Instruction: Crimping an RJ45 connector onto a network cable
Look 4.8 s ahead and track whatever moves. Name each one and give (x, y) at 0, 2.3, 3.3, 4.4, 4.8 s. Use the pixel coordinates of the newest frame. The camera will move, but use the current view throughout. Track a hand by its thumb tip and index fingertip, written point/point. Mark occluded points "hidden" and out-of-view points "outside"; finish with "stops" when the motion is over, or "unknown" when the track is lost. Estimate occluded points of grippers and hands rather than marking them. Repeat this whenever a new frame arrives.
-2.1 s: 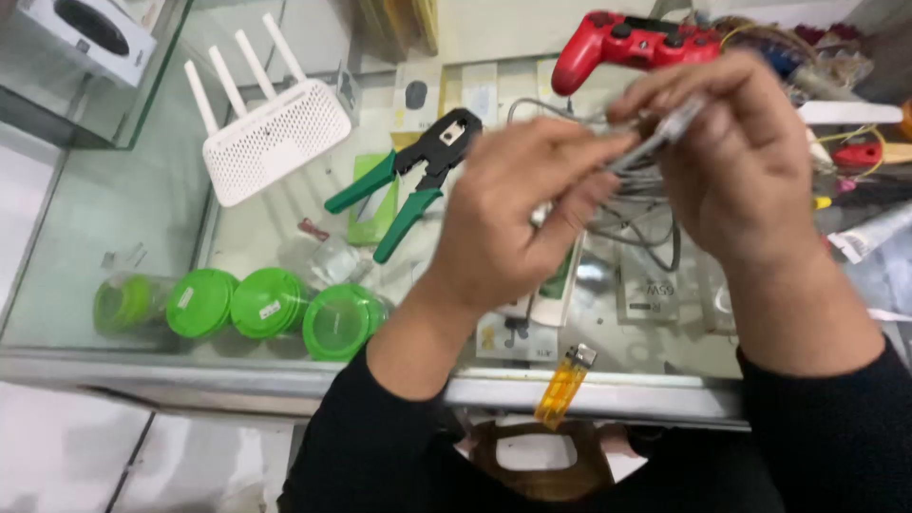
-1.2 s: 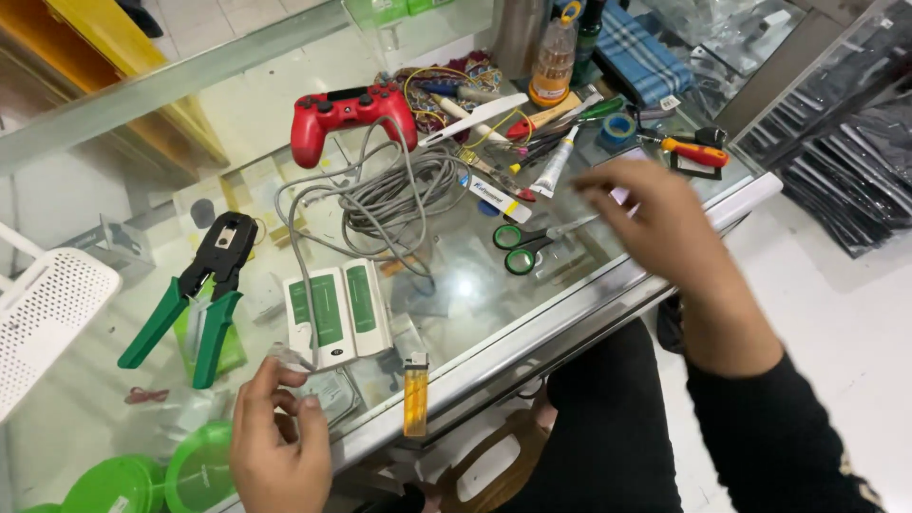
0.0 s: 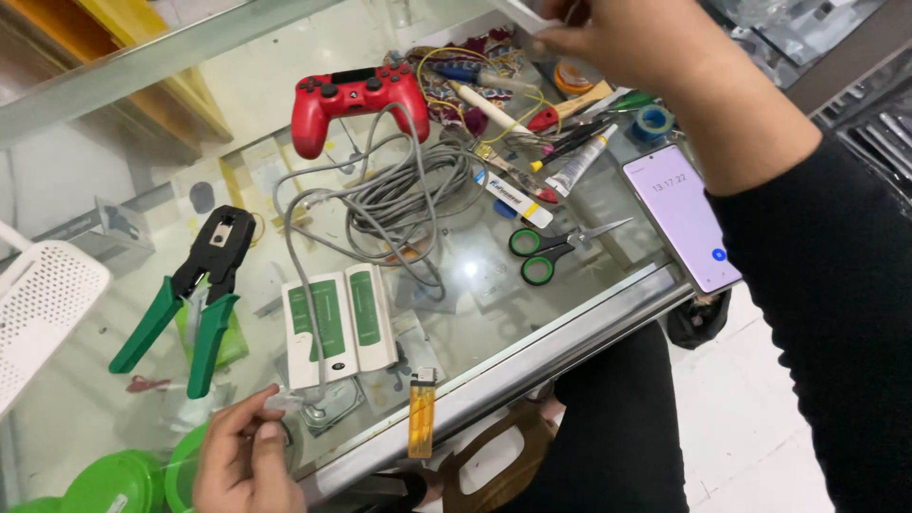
small red-handled screwdriver: hidden (577, 351) (797, 143) (534, 406) (525, 474)
flat white stick: (524, 16) (508, 104) stops
left hand: (272, 420)/(267, 391) (527, 431)/(496, 366) (560, 474)/(572, 442) (515, 423)/(525, 391) (509, 512)/(496, 491)
right hand: (539, 54)/(544, 38) (603, 362)/(593, 329) (837, 101)/(804, 112) (594, 409)/(538, 383) (560, 469)/(544, 451)

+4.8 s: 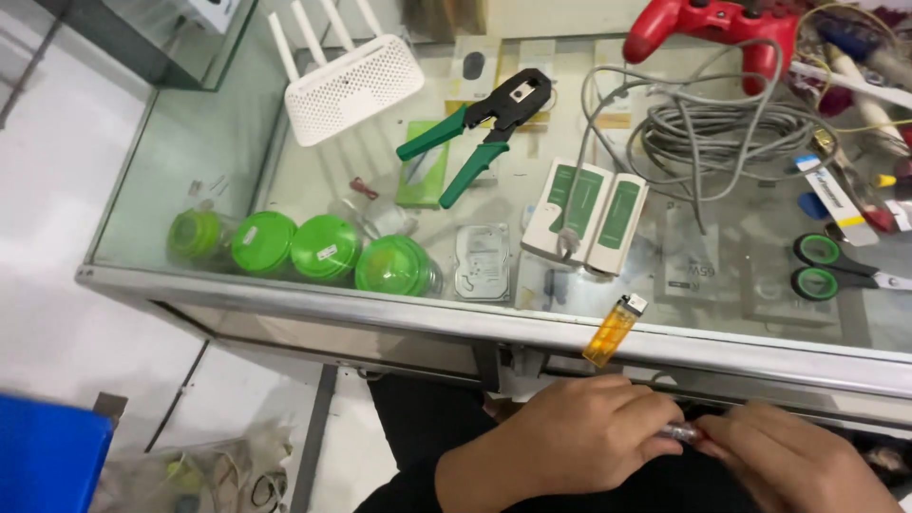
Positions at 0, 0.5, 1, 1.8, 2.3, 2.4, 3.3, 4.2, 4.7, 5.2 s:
grey network cable with clear plugs: (705, 131) (705, 131) (688, 127) (729, 92) (715, 129) (697, 113) (695, 114) (702, 119) (705, 115) (751, 124)
small red-handled screwdriver: (684, 432) (558, 380) (497, 139) (644, 49) (701, 89) (735, 81) (748, 140) (786, 147) (781, 146) (706, 107)
left hand: (678, 443)/(668, 420) (550, 394)/(569, 373) (489, 162)/(514, 154) (669, 59)/(684, 58) (695, 100)/(714, 71) (698, 106)/(731, 66) (746, 150)/(749, 126) (774, 168)/(764, 163) (770, 171)/(759, 164) (755, 93)/(759, 118)
right hand: (705, 456)/(697, 431) (686, 222)/(694, 198) (742, 45)/(746, 14) (702, 114)/(666, 98) (845, 28)/(831, 3) (869, 24)/outside outside/(875, 51) (865, 56)/(845, 112) (891, 38)/(844, 111) outside/(873, 24)

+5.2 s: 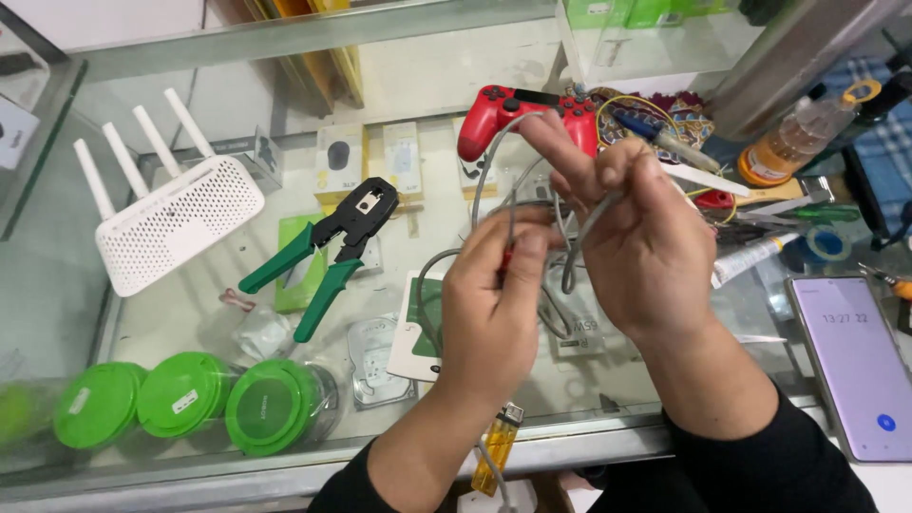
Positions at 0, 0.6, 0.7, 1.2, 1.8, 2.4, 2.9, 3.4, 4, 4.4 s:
grey network cable with clear plugs: (564, 242) (554, 255) (559, 254) (532, 215) (507, 222) (494, 217) (488, 221) (506, 225) (510, 236) (507, 241)
small red-handled screwdriver: (509, 254) (515, 236) (511, 245) (509, 256) (500, 273) (498, 263) (497, 269) (510, 260) (564, 263) (575, 266)
left hand: (544, 243)/(559, 256) (545, 238)/(556, 237) (549, 242)/(559, 236) (536, 248)/(526, 277) (552, 242)/(503, 307) (535, 245)/(523, 273) (538, 246)/(527, 266) (537, 238)/(529, 273) (569, 286)/(568, 251) (580, 289)/(580, 257)
right hand: (643, 158)/(614, 187) (573, 202)/(547, 203) (573, 208)/(545, 207) (558, 216)/(528, 216) (574, 218)/(550, 214) (575, 218)/(525, 189) (581, 239)/(545, 240) (568, 192)/(529, 202) (639, 162)/(576, 162) (644, 157)/(585, 161)

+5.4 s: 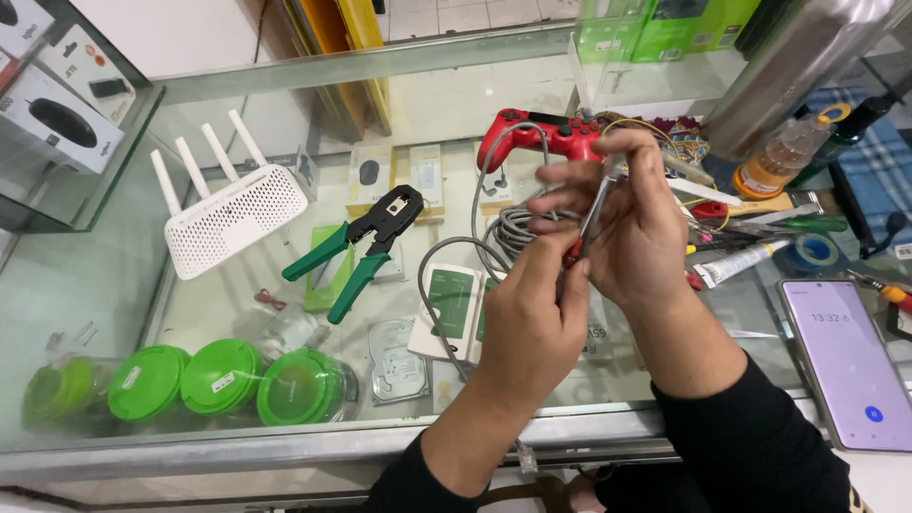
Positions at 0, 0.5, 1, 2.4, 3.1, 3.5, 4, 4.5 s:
grey network cable with clear plugs: (513, 231) (537, 232) (532, 231) (528, 233) (525, 236) (530, 233) (529, 232) (513, 230)
small red-handled screwdriver: (576, 249) (609, 268) (608, 265) (612, 252) (608, 256) (606, 256) (605, 261) (579, 251)
left hand: (580, 266)/(582, 239) (618, 281)/(619, 242) (615, 279)/(615, 244) (600, 283)/(613, 253) (590, 293)/(608, 261) (591, 289)/(609, 257) (586, 294)/(602, 271) (580, 280)/(593, 258)
right hand: (642, 155)/(611, 136) (684, 145)/(652, 176) (684, 152)/(646, 179) (648, 149)/(639, 222) (638, 195)/(616, 180) (630, 204)/(615, 207) (632, 218)/(617, 233) (665, 172)/(573, 191)

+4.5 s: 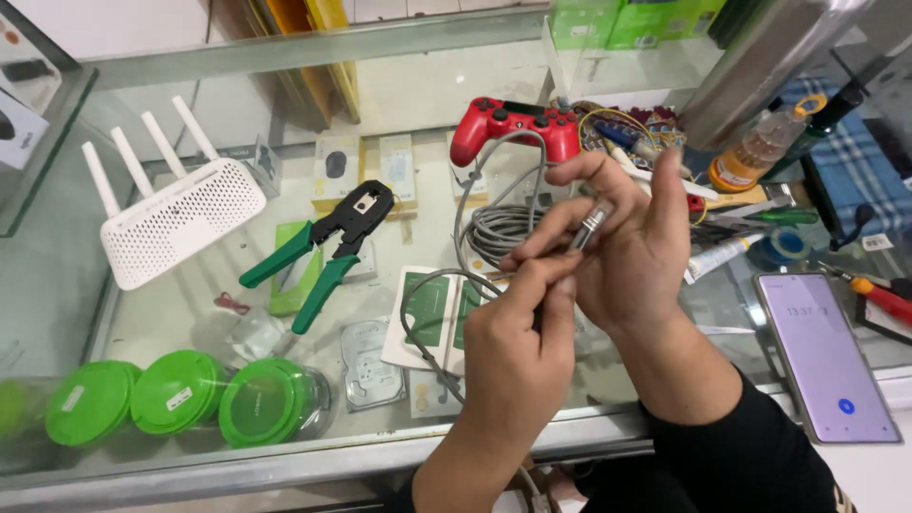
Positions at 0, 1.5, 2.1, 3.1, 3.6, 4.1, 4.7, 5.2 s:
grey network cable with clear plugs: (499, 231) (504, 233) (539, 250) (521, 239) (499, 210) stops
small red-handled screwdriver: (570, 254) (538, 270) hidden (513, 206) (513, 233) (514, 232) (513, 243) (533, 247)
left hand: (571, 285)/(585, 261) (553, 278)/(538, 267) (521, 330)/(525, 349) (490, 232)/(510, 197) (490, 261)/(508, 230) (491, 257)/(507, 230) (497, 257)/(520, 246) (526, 261)/(538, 260)
right hand: (662, 168)/(562, 188) (620, 166)/(571, 227) (671, 137)/(614, 185) (569, 165)/(528, 200) (579, 176)/(522, 214) (575, 177)/(515, 214) (562, 175)/(529, 211) (574, 182)/(537, 205)

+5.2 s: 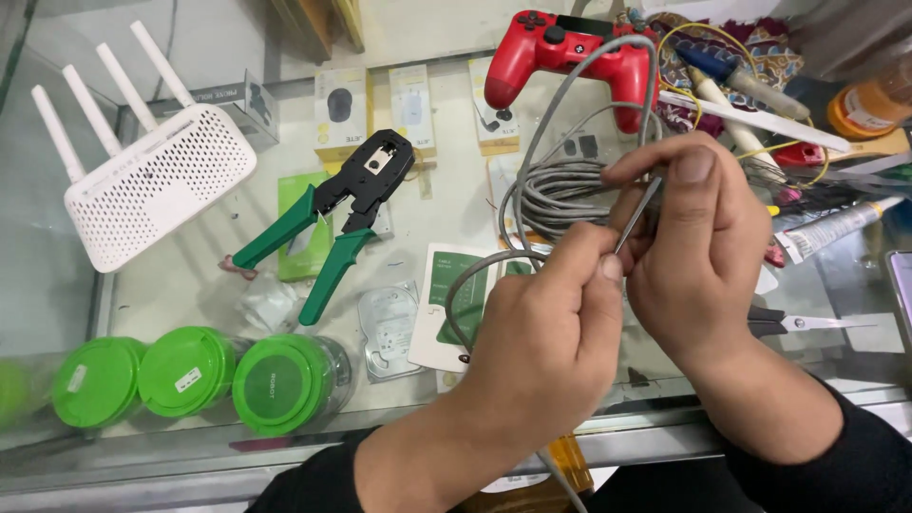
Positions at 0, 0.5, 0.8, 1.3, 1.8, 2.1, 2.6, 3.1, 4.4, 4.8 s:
grey network cable with clear plugs: (563, 197) (562, 188) (603, 184) (625, 209) (608, 222) (613, 228) (618, 236) (626, 222) (666, 243) (665, 224)
small red-handled screwdriver: (618, 247) (460, 246) (483, 252) (456, 308) (446, 348) (460, 381) (450, 378) (413, 365) hidden hidden
white and green cable tester: (459, 304) (459, 304) (459, 304) (459, 304) (459, 304) (489, 346) (484, 335) (487, 341) stops
left hand: (609, 269)/(623, 262) (535, 215)/(527, 188) (547, 229)/(535, 232) (490, 320)/(447, 344) (466, 350)/(423, 366) (477, 369)/(432, 386) (463, 391)/(411, 404) (458, 420)/(408, 366) (476, 386)/(438, 377) (458, 369)/(414, 371)
right hand: (703, 150)/(621, 178) (602, 204)/(595, 89) (546, 245)/(551, 179) (516, 311)/(505, 310) (503, 333)/(481, 328) (500, 338)/(477, 338) (496, 373)/(466, 367) (496, 340)/(477, 332) (520, 375)/(511, 370) (509, 352)/(497, 347)

